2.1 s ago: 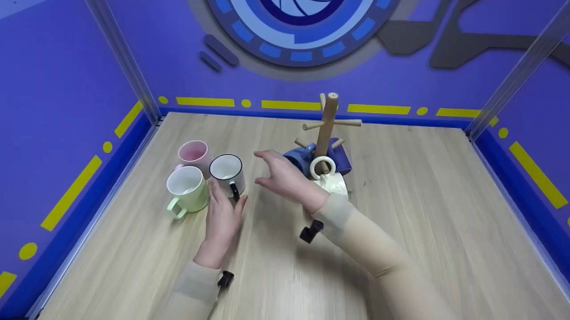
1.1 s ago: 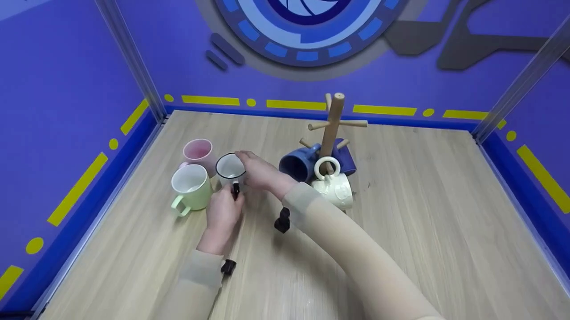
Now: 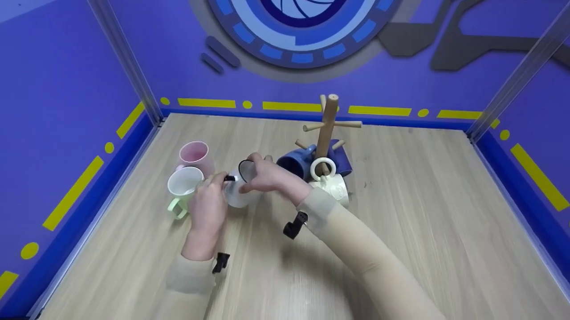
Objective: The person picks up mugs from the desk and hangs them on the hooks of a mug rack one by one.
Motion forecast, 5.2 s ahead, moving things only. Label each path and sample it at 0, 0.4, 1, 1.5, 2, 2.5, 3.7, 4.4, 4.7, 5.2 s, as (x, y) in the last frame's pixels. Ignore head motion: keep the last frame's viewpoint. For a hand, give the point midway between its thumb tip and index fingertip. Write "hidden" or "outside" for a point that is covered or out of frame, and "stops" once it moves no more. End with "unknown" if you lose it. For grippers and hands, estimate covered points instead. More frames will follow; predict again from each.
white ribbed mug with black handle: (240, 184) (247, 180) (266, 174) (283, 168) (294, 157) (302, 155) (307, 151) stops
left hand: (230, 182) (238, 171) (256, 172) (273, 165) (286, 151) (293, 148) (302, 131) (313, 127) (308, 122) (305, 115)
right hand: (248, 178) (256, 177) (287, 170) (303, 165) (315, 155) (321, 153) (354, 125) (352, 126) (347, 132) (336, 138)

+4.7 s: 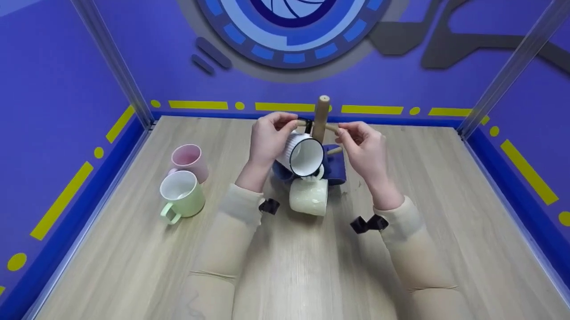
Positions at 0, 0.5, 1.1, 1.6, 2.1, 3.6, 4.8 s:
light green ribbed mug: (183, 194) (183, 194) (183, 194) (183, 194) (183, 194) (182, 194) (202, 205)
left hand: (301, 123) (299, 116) (298, 113) (298, 112) (292, 111) (175, 214) (194, 197)
right hand: (341, 132) (330, 138) (319, 140) (320, 140) (320, 142) (244, 174) (215, 200)

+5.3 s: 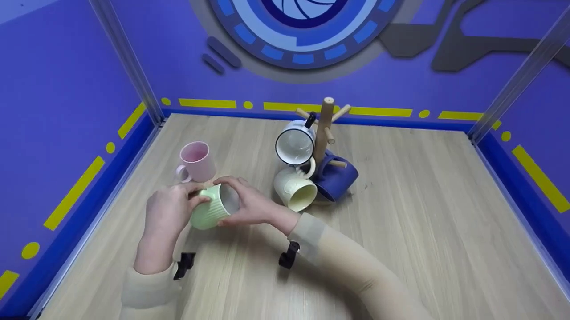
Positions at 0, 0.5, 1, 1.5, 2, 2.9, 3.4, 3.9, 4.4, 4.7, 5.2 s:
light green ribbed mug: (215, 205) (225, 199) (252, 182) (301, 174) (334, 165) (335, 159) (334, 160) (288, 143) stops
wooden mug rack: (322, 137) (322, 137) (322, 137) (322, 137) (322, 137) (322, 137) (322, 137) (322, 137) (322, 118) (323, 119) (322, 127)
left hand: (212, 198) (213, 180) (240, 188) (290, 179) (322, 169) (325, 172) (323, 168) (338, 144) (340, 142) (336, 143) (316, 138)
right hand: (220, 206) (238, 198) (268, 183) (317, 175) (348, 162) (347, 151) (348, 146) (351, 110) (346, 110) (350, 114) (355, 127)

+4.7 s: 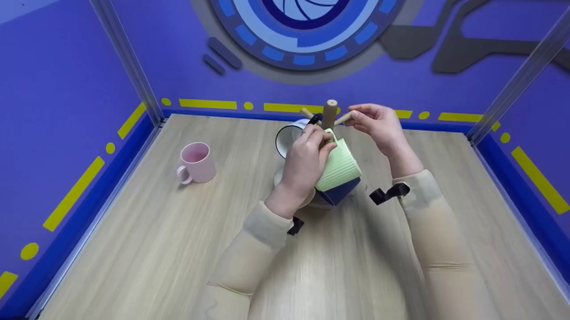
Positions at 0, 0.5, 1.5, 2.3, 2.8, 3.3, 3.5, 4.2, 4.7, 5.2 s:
pink mug: (197, 163) (197, 163) (197, 163) (197, 163) (197, 163) (197, 163) (197, 162) (197, 164) (198, 171) (210, 185)
wooden mug rack: (329, 120) (327, 128) (321, 135) stops
left hand: (338, 144) (318, 139) (303, 120) (304, 115) (264, 124) (182, 164) (185, 173) (184, 172) (187, 166) (206, 174)
right hand: (351, 115) (356, 128) (334, 148) (323, 147) (323, 146) (308, 145) (287, 153) (242, 184) (232, 182) (228, 179)

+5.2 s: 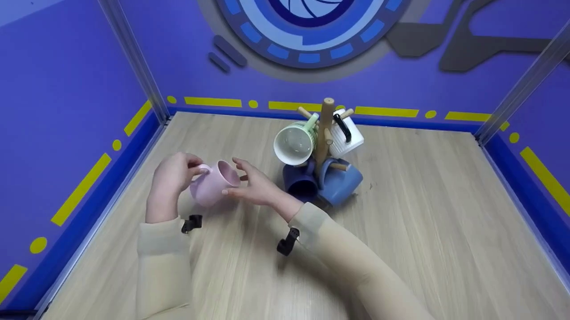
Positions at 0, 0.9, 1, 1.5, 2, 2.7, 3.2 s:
pink mug: (215, 183) (223, 179) (225, 177) (258, 175) (318, 171) (335, 163) (332, 161)
left hand: (210, 172) (217, 155) (216, 153) (243, 175) (300, 169) (322, 170) (320, 171)
right hand: (232, 178) (240, 175) (244, 173) (280, 170) (339, 165) (355, 153) (352, 157)

